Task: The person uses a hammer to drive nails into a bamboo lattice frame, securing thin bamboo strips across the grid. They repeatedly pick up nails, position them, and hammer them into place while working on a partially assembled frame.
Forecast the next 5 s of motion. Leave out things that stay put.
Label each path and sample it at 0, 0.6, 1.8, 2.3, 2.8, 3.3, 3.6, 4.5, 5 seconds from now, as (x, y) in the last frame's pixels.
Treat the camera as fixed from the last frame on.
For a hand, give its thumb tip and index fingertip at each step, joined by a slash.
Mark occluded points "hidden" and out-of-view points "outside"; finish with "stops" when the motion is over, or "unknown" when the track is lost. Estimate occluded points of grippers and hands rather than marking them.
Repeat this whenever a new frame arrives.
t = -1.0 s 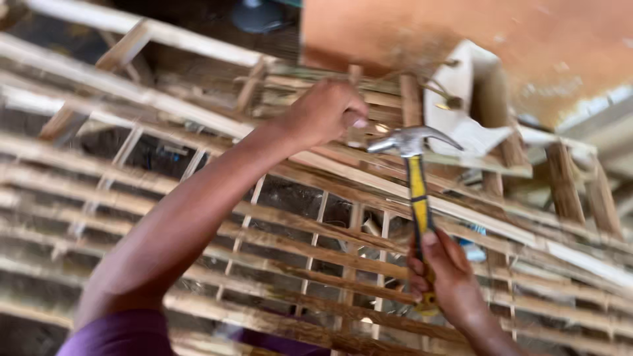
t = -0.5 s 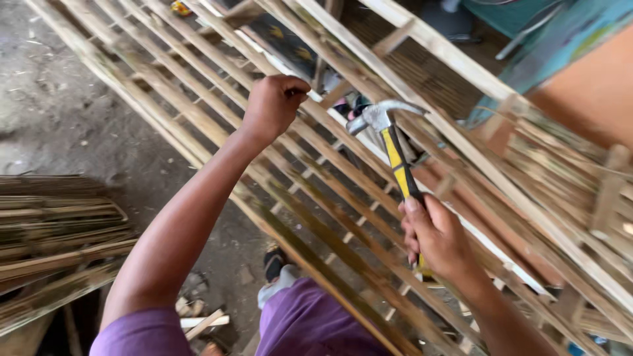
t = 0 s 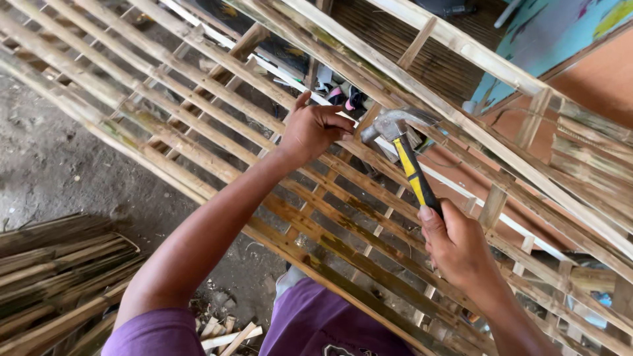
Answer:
claw hammer with yellow and black handle: (409, 166) (391, 162) (430, 163) (405, 154) outside outside outside (580, 192) (363, 143)
left hand: (350, 136)/(354, 134) (342, 141)/(348, 140) (328, 135)/(334, 132) (319, 114)/(325, 116) (587, 149)/(580, 153) outside outside (542, 64)/(555, 64) (254, 75)/(261, 69)
right hand: (421, 211)/(426, 230) (415, 204)/(417, 216) (423, 195)/(423, 211) (425, 194)/(428, 209) (625, 270)/(594, 276) outside outside (591, 234)/(560, 247) (380, 176)/(379, 191)

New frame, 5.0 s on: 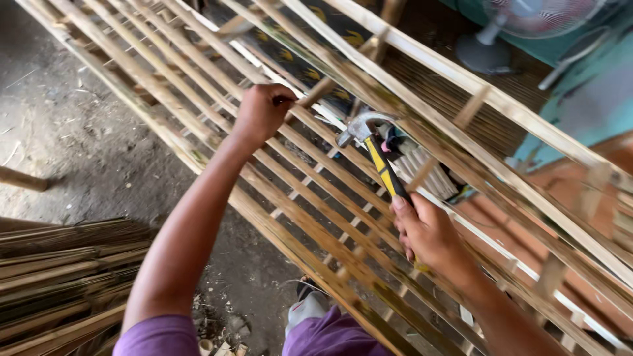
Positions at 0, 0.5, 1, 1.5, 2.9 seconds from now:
claw hammer with yellow and black handle: (382, 168) (347, 145) (363, 117) (354, 151) (350, 145)
left hand: (290, 103)/(297, 98) (299, 118)/(304, 118) (299, 119)/(303, 118) (291, 116)/(300, 107) (278, 103)/(285, 101)
right hand: (395, 199)/(394, 214) (359, 180)/(365, 196) (353, 146)/(354, 161) (362, 190)/(359, 204) (365, 174)/(372, 187)

